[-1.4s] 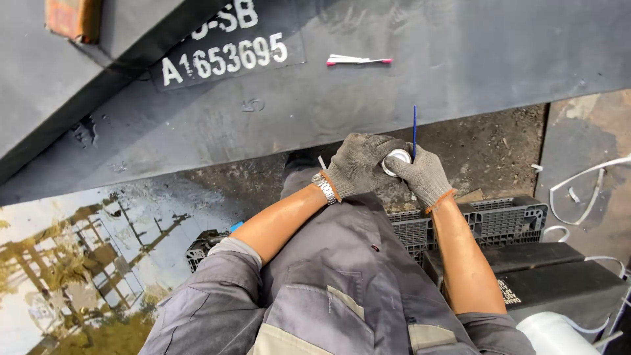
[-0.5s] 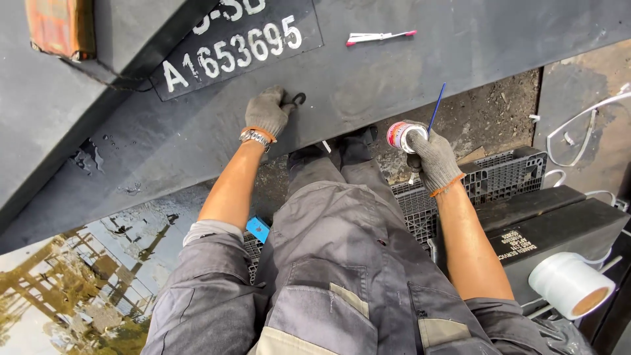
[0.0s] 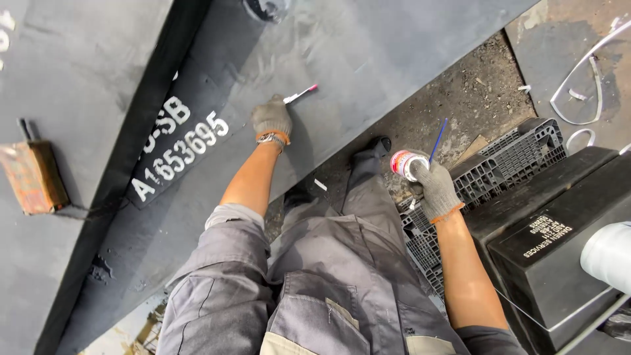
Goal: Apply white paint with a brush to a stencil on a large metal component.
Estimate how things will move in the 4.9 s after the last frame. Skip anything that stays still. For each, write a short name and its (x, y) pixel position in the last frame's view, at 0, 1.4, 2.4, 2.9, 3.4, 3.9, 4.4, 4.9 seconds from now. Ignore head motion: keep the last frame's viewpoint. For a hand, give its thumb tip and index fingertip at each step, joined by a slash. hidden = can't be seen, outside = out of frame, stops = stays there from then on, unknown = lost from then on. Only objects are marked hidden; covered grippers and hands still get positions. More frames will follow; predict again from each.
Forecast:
small paint can with red and white label: (408, 166) outside outside outside stops
thin blue paintbrush: (437, 145) outside outside outside outside outside outside outside
white sticks with pink tips: (294, 97) outside outside outside outside stops
left hand: (278, 112)/(276, 105) outside outside outside outside outside outside outside
right hand: (416, 161)/(406, 155) outside outside outside outside outside outside outside

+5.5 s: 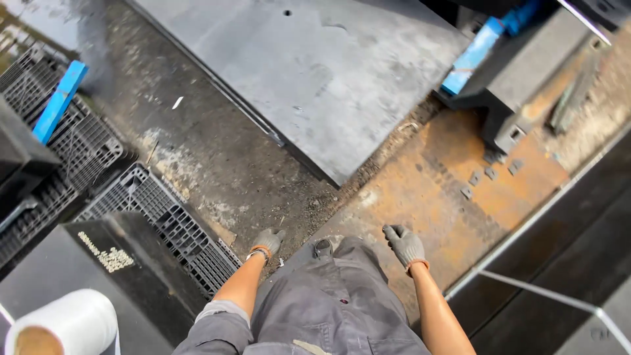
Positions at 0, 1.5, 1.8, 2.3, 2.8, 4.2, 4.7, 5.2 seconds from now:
left hand: (284, 231)/(282, 230) (97, 40)/(104, 51) outside outside outside outside outside outside
right hand: (386, 227)/(388, 231) (251, 20)/(247, 32) (250, 24)/(244, 26) outside outside outside outside outside

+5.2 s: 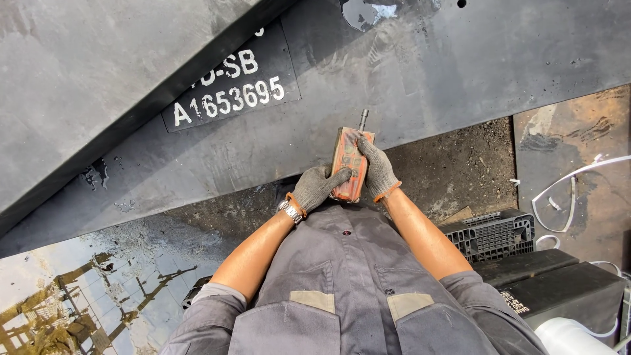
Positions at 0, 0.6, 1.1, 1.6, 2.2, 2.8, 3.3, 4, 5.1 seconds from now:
orange remote control with antenna: (350, 165) (344, 171) (345, 176) (344, 177) (346, 178) (348, 180) stops
right hand: (362, 141)/(353, 143) (355, 145)/(344, 145) (352, 151)/(343, 151) (352, 151)/(343, 151) (354, 153)/(345, 153) stops

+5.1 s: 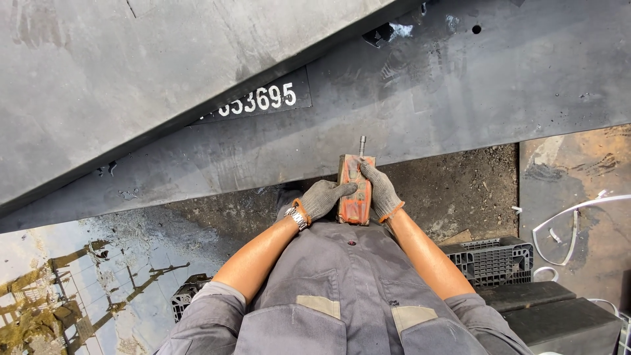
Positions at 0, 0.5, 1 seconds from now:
orange remote control with antenna: (355, 189) (364, 193) (400, 214)
left hand: (354, 188)/(343, 203) (364, 190)/(351, 201) (397, 198)/(383, 203)
right hand: (364, 164)/(354, 164) (366, 175)/(362, 171) (399, 205)/(390, 201)

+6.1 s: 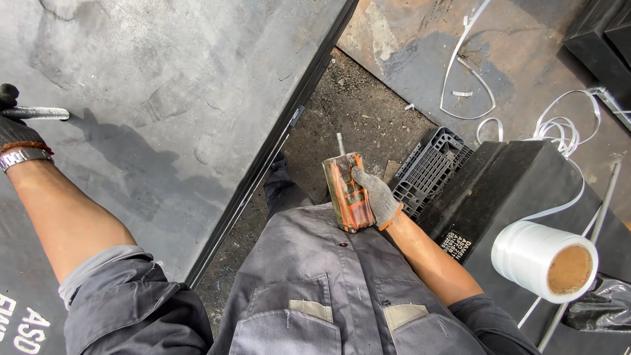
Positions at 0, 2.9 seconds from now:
right hand: (355, 172)/(344, 178) (342, 177)/(333, 185)

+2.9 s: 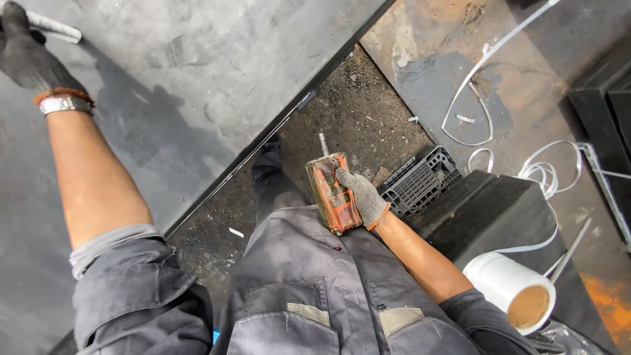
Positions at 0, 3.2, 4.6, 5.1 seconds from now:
orange remote control with antenna: (334, 193) (210, 233) stops
large dark gray stenciled slab: (158, 89) (125, 217) stops
right hand: (340, 173)/(328, 179) (200, 235)/(208, 232) stops

